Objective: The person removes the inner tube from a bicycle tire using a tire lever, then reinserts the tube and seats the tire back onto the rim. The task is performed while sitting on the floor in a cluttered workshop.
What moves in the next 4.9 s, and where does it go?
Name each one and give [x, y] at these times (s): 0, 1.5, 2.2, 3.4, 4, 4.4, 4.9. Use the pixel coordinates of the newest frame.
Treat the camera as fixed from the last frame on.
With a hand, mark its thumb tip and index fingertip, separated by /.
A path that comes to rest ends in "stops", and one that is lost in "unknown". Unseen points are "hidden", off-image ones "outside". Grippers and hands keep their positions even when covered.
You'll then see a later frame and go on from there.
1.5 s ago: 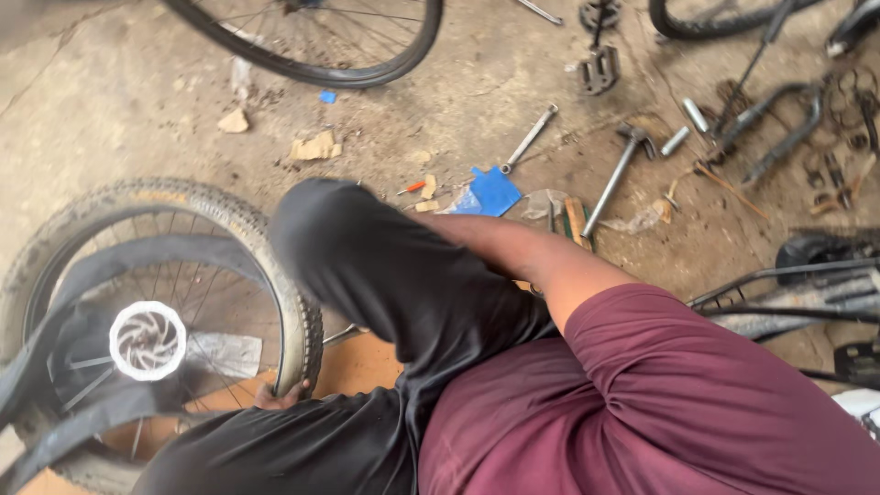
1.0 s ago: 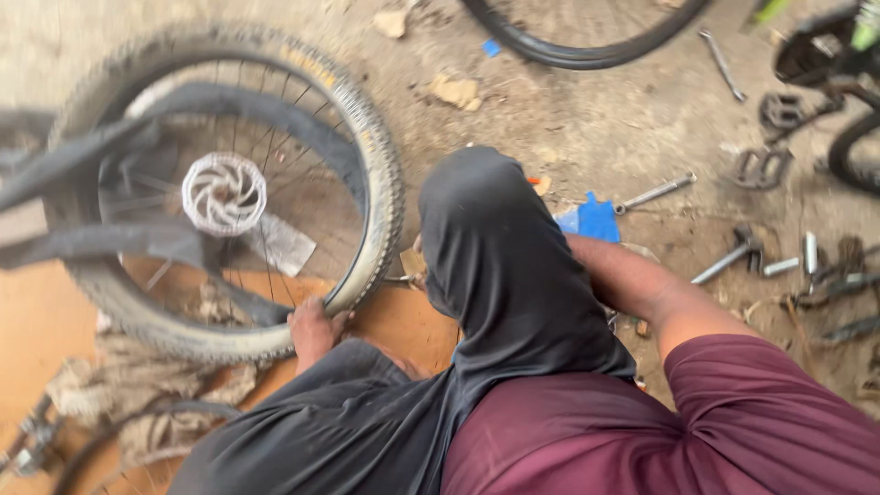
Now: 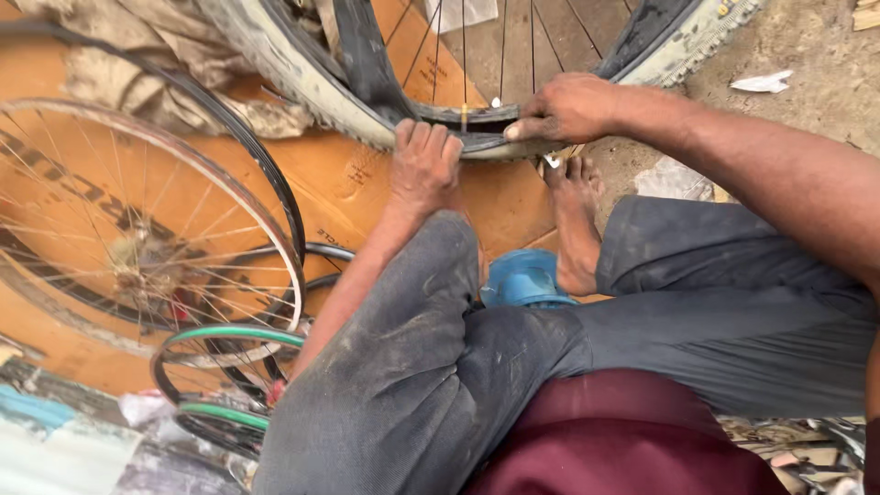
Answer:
bicycle wheel with fat knobby tire: [474, 62] [504, 82] [495, 94] [502, 85] [492, 93] stops
black rubber inner tube: [369, 69] [384, 80] stops
left hand: [457, 159]/[451, 160] [468, 171]/[465, 166] [473, 165]/[476, 152] [478, 173]/[475, 172] [485, 169]/[478, 168] stops
right hand: [520, 143]/[534, 137] [567, 173]/[601, 140] [486, 133]/[497, 115] [502, 201]/[511, 171] [496, 198]/[501, 168] [500, 200]/[501, 173] [500, 197]/[509, 173]

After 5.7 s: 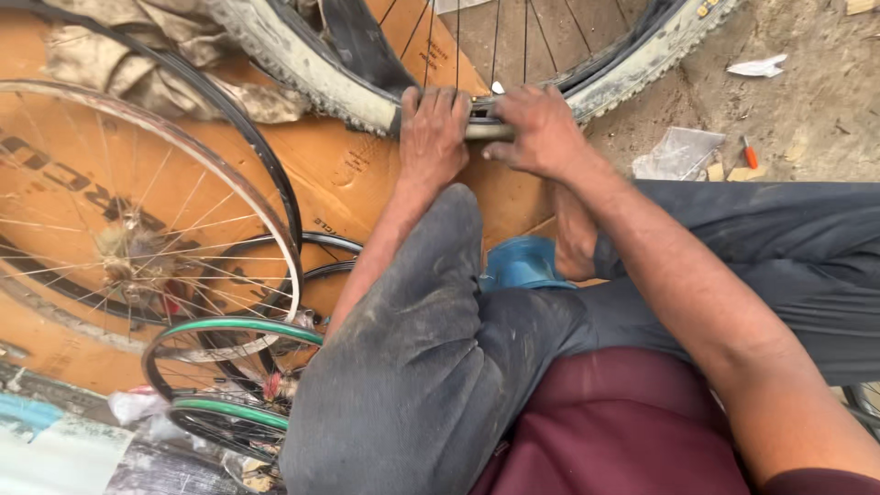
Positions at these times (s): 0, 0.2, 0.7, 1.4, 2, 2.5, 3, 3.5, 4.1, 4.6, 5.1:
bicycle wheel with fat knobby tire: [474, 55] [477, 53] [475, 47] [480, 42] [484, 36] outside outside [497, 12] [492, 19] [522, 10] [517, 9]
black rubber inner tube: [363, 48] [366, 51] [362, 51] [362, 52] [330, 57] outside outside outside outside outside outside
left hand: [457, 137]/[463, 112] [455, 129]/[463, 100] [457, 138]/[464, 116] [463, 132]/[467, 111] [430, 156]/[430, 119] [297, 145]/[301, 129] [314, 105]/[332, 82] [310, 115]/[337, 85] [297, 130]/[339, 94] [284, 128]/[324, 74] [292, 108]/[332, 71]
right hand: [489, 163]/[502, 128] [491, 146]/[502, 125] [491, 154]/[503, 93] [499, 152]/[505, 104] [473, 158]/[484, 116] [413, 108]/[421, 109] [410, 94]/[422, 94] [422, 107]/[415, 80] [400, 105]/[404, 103] [413, 90]/[415, 79] [412, 79]/[409, 72]

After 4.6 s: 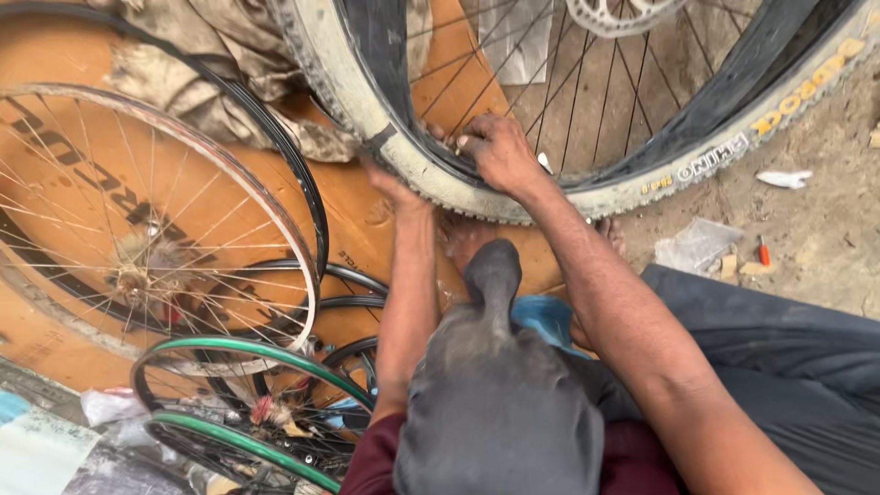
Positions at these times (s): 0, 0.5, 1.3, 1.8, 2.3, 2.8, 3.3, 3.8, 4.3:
bicycle wheel with fat knobby tire: [584, 83] [579, 80] [555, 90] [587, 85] [583, 69] [595, 56] [598, 54] [590, 49] [597, 71]
black rubber inner tube: [729, 89] [717, 87] [685, 86] [744, 78] [719, 68] [748, 45] [755, 44] [730, 39] [747, 69]
left hand: [343, 146]/[386, 101] [350, 128]/[392, 99] [462, 195]/[461, 165] [481, 191]/[482, 179] [407, 136]/[363, 112] [308, 113]/[303, 99] [332, 93]/[312, 63] [333, 113]/[315, 65] [301, 101]/[338, 60]
right hand: [466, 130]/[467, 120] [468, 121]/[466, 114] [564, 166]/[540, 155] [588, 174]/[562, 174] [464, 115]/[450, 103] [418, 98]/[415, 97] [431, 94]/[436, 97] [431, 112]/[440, 123] [442, 101]/[445, 101]

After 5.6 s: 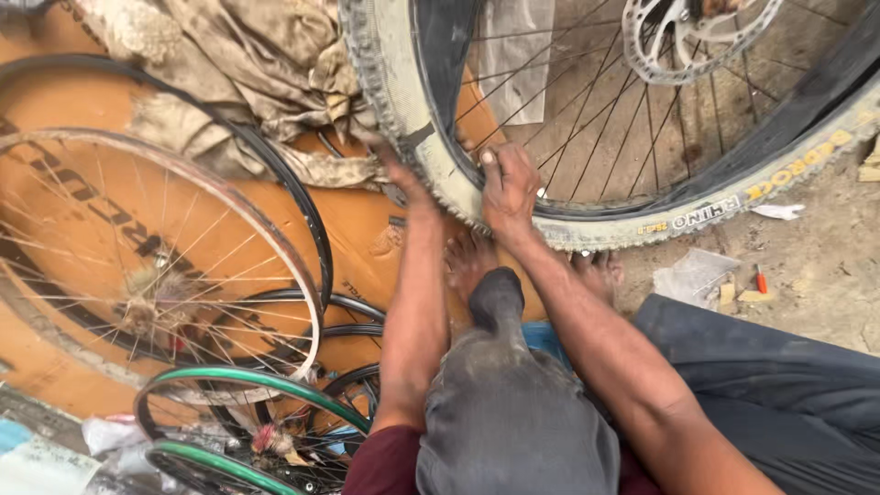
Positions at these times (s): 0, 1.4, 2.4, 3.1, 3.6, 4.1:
bicycle wheel with fat knobby tire: [639, 83] [585, 98] [590, 96] [568, 81] [552, 81] [600, 38]
black rubber inner tube: [784, 121] [700, 112] [728, 101] [705, 101] [694, 113] [753, 88]
left hand: [359, 135]/[415, 99] [497, 186]/[518, 136] [508, 179]/[518, 162] [482, 180]/[492, 144] [495, 183]/[512, 160] [521, 195]/[528, 159]
right hand: [485, 137]/[484, 135] [565, 168]/[560, 148] [590, 192]/[584, 179] [599, 181]/[588, 162] [560, 199]/[555, 170] [587, 182]/[579, 157]

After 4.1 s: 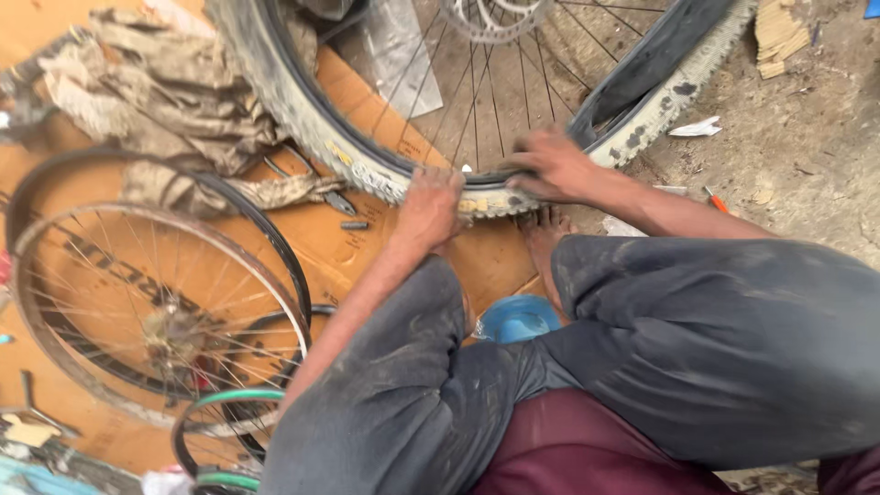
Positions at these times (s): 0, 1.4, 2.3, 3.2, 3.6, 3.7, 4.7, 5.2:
bicycle wheel with fat knobby tire: [488, 62] [517, 91] [503, 92] [505, 70] [517, 76] [514, 80] [516, 96] [498, 101]
black rubber inner tube: [646, 66] [670, 102] [672, 121] [633, 104] [590, 98] [587, 91] [577, 98] [571, 107]
left hand: [462, 212]/[457, 179] [411, 191]/[413, 178] [426, 219]/[434, 161] [389, 184]/[402, 174] [413, 226]/[450, 177] [418, 228]/[441, 168] [380, 183]/[380, 178] [454, 225]/[453, 202]
right hand: [518, 188]/[507, 167] [500, 222]/[519, 195] [548, 192]/[518, 171] [506, 213]/[488, 182] [516, 228]/[485, 197] [515, 215]/[479, 194] [487, 224]/[473, 196] [498, 204]/[484, 184]

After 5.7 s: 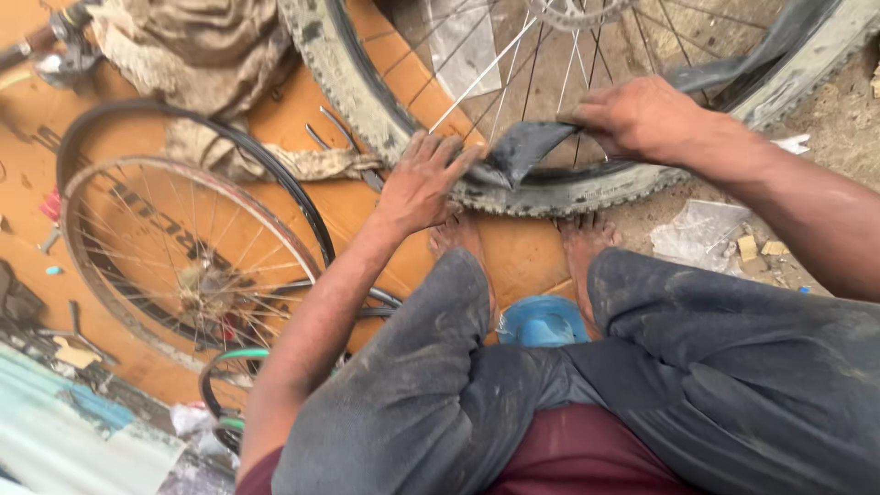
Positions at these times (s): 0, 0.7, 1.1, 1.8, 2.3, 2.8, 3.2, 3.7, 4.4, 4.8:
bicycle wheel with fat knobby tire: [571, 62] [560, 43] [575, 45] [556, 40] [549, 60] [548, 66] [566, 47] [529, 57] [534, 61] [540, 70]
black rubber inner tube: [577, 121] [640, 122] [696, 80] [686, 70] [682, 96] [491, 175] [530, 161] hidden hidden hidden
left hand: [441, 195]/[475, 129] [441, 183]/[463, 117] [435, 170]/[442, 157] [455, 190]/[470, 158] [471, 204]/[489, 161] [446, 175]/[458, 171] [441, 169]/[447, 161] [385, 110]/[320, 98] [408, 121]/[365, 104] [409, 126]/[371, 104]
right hand: [593, 132]/[565, 104] [559, 169]/[531, 151] [533, 184]/[512, 183] [562, 178]/[539, 153] [571, 166]/[539, 158] [528, 179]/[516, 183] [575, 192]/[569, 170] [581, 184]/[609, 169] [620, 145]/[683, 120] [646, 142]/[684, 124]

